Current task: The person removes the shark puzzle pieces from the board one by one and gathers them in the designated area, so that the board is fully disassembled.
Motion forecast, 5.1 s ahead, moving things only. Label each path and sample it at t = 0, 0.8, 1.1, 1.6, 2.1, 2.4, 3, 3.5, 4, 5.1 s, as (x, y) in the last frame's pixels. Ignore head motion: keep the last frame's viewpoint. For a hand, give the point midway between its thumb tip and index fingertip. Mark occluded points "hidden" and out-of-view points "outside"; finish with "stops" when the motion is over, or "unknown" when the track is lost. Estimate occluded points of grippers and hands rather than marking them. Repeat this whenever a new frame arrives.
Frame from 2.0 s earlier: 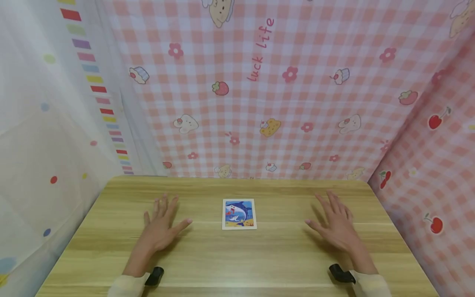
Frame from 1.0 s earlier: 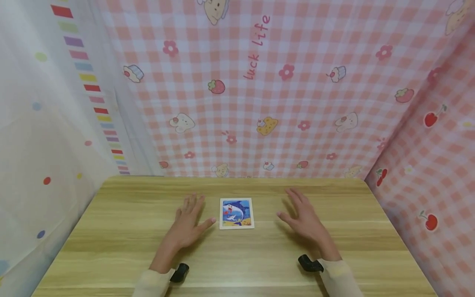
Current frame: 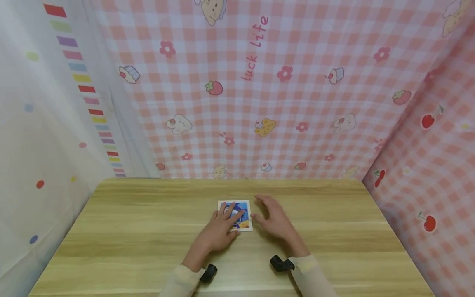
white square shark puzzle board: (235, 215) (236, 223) stops
light blue corner puzzle piece: (243, 206) (243, 206) (243, 206) (245, 214) (246, 214) (246, 214) (247, 213) (258, 209) (274, 207) (300, 208)
left hand: (240, 217) (243, 226) stops
right hand: (252, 202) (248, 211) (248, 212) (247, 212) (247, 212) (247, 211) (246, 209) (257, 204) (272, 202) (297, 202)

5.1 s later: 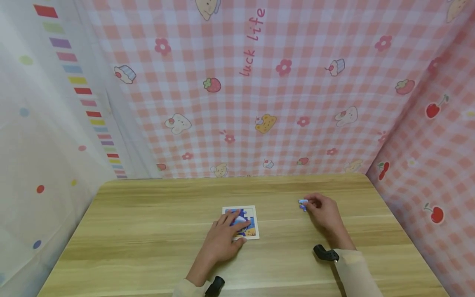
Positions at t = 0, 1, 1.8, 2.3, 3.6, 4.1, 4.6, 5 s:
dark blue shark fin puzzle piece: (241, 212) (241, 212) (241, 212) (241, 212) (239, 212) (239, 211) (250, 210) (262, 209)
right hand: (300, 198) (296, 197) (270, 201) (254, 206) (243, 210) (241, 208) (252, 207) (264, 204)

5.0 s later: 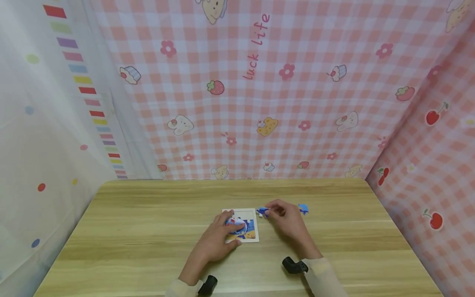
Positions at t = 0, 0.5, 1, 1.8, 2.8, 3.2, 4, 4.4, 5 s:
dark blue shark fin puzzle piece: (262, 211) (277, 209) (289, 208) stops
right hand: (264, 206) (278, 205) (288, 202) (288, 203) (278, 202) (263, 205) (239, 209) (234, 216) (232, 216)

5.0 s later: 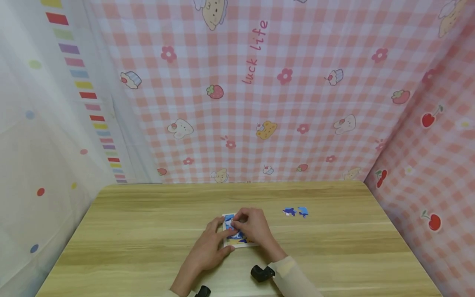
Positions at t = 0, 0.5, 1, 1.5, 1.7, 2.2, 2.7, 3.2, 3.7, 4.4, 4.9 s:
blue and white shark head puzzle piece: (230, 220) (233, 217) (247, 216) (263, 212) (269, 211) (277, 210) stops
right hand: (232, 219) (234, 213) (247, 211) (262, 207) (269, 207) (276, 205) (275, 206) (275, 205) (271, 205) (258, 215) (251, 223)

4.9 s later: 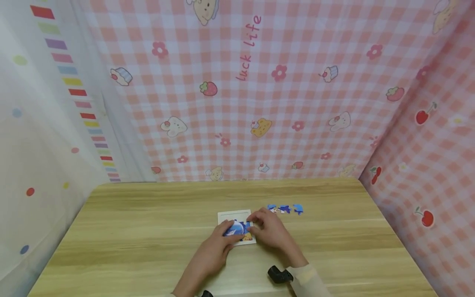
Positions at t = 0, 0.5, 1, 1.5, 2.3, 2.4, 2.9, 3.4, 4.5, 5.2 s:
blue shark tail puzzle piece: (246, 226) (246, 227) (247, 226) (248, 224) (270, 217) (274, 217) (288, 217) (300, 220) stops
right hand: (247, 221) (246, 222) (247, 221) (250, 218) (272, 213) (276, 213) (290, 213) (300, 213) (298, 212) (279, 210)

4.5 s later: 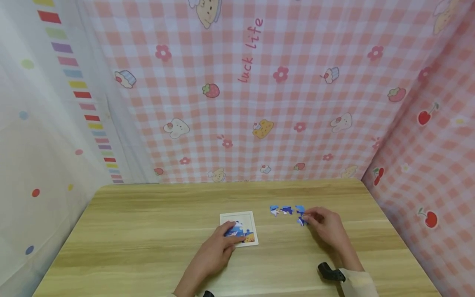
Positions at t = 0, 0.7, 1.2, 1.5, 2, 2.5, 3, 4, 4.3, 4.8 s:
white and blue shark belly puzzle piece: (239, 229) (239, 229) (239, 229) (239, 229) (239, 229) (237, 230) (238, 230) (238, 229) (246, 227) (265, 222)
right hand: (300, 213) (282, 211) (265, 215) (254, 216) (241, 222) (240, 225) (240, 225) (239, 224) (246, 220) (264, 217)

